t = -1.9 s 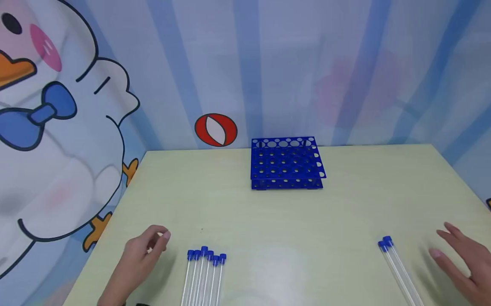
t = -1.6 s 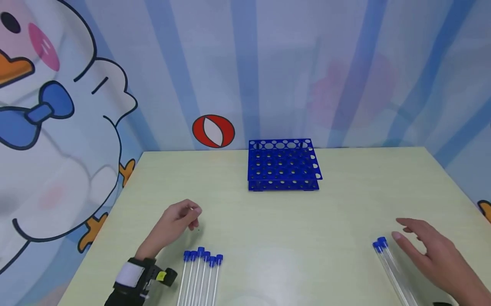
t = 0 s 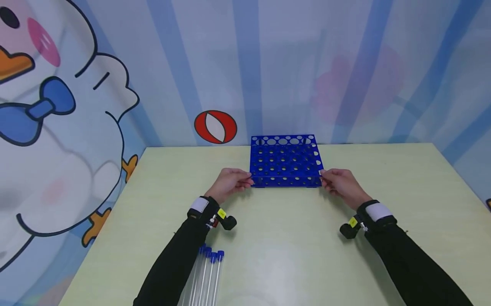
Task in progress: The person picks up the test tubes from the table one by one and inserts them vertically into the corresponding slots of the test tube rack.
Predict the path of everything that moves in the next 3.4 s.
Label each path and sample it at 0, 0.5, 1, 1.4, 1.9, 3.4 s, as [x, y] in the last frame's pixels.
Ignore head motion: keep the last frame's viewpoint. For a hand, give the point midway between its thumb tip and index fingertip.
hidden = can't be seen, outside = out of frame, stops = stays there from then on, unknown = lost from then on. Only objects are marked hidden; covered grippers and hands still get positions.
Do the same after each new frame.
blue test tube rack: [285, 161] [286, 166] [288, 177] [289, 190] [290, 205] [294, 248]
left hand: [250, 173] [250, 181] [250, 192] [249, 207] [247, 225] [243, 277]
right hand: [314, 173] [316, 181] [320, 192] [323, 207] [327, 225] unknown

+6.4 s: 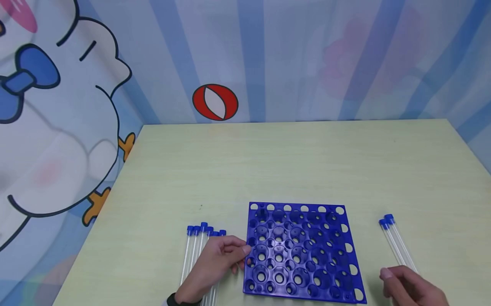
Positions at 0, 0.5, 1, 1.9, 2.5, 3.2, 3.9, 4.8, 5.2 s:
clear test tube with blue cap: [407, 253] [407, 253] [407, 253] [400, 249] [401, 251] [401, 243] [389, 221] [367, 201] [363, 198]
right hand: [370, 261] [391, 245] [392, 247] [391, 253] [389, 256] [392, 243] [380, 222] [359, 202] [356, 201]

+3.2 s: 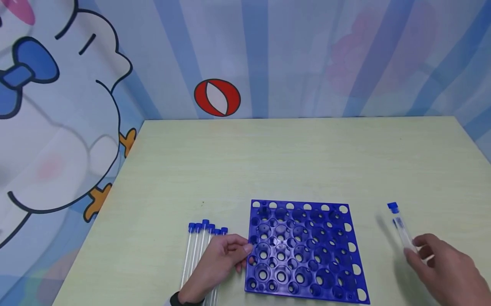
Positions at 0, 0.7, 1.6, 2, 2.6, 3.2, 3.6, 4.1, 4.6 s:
clear test tube with blue cap: [409, 244] [398, 222] [380, 201] [376, 198] [372, 192] [366, 189] [363, 191] [356, 195] [351, 198]
right hand: [397, 243] [385, 222] [364, 201] [361, 200] [356, 195] [352, 192] [350, 193] [344, 195] [341, 198]

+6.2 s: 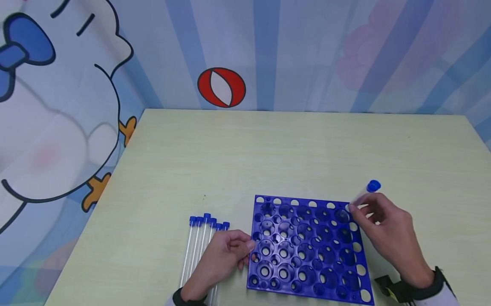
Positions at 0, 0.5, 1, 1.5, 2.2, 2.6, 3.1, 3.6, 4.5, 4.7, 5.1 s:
clear test tube with blue cap: [412, 262] [412, 262] [412, 262] [412, 262] [412, 262] [410, 255] [410, 255] [412, 255] [425, 244] [424, 239] [429, 234]
right hand: [344, 202] [343, 202] [361, 204] [392, 220] [397, 240] [394, 244] [393, 244] [395, 241] [414, 228] stops

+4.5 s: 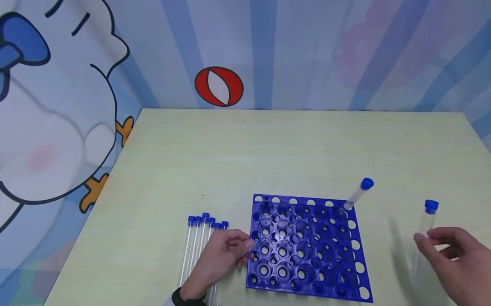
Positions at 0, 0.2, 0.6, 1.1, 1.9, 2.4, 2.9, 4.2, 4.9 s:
clear test tube with blue cap: [423, 241] [421, 237] [426, 232] [427, 230] [424, 217] [403, 208] [374, 200] [349, 194] [340, 197]
right hand: [412, 225] [413, 225] [413, 224] [414, 221] [407, 210] [391, 202] [363, 198] [343, 192] [335, 195]

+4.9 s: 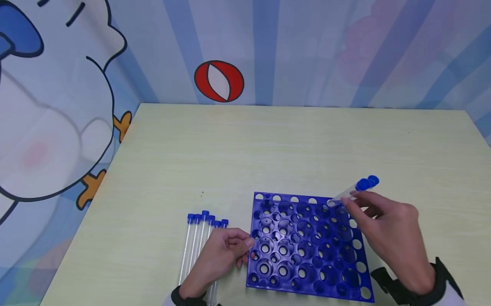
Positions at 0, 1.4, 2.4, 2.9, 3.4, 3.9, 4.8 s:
left hand: [254, 237] [254, 237] [254, 236] [254, 237] [253, 236] [254, 236] [221, 227]
right hand: [337, 194] [330, 197] [363, 226] [350, 235] stops

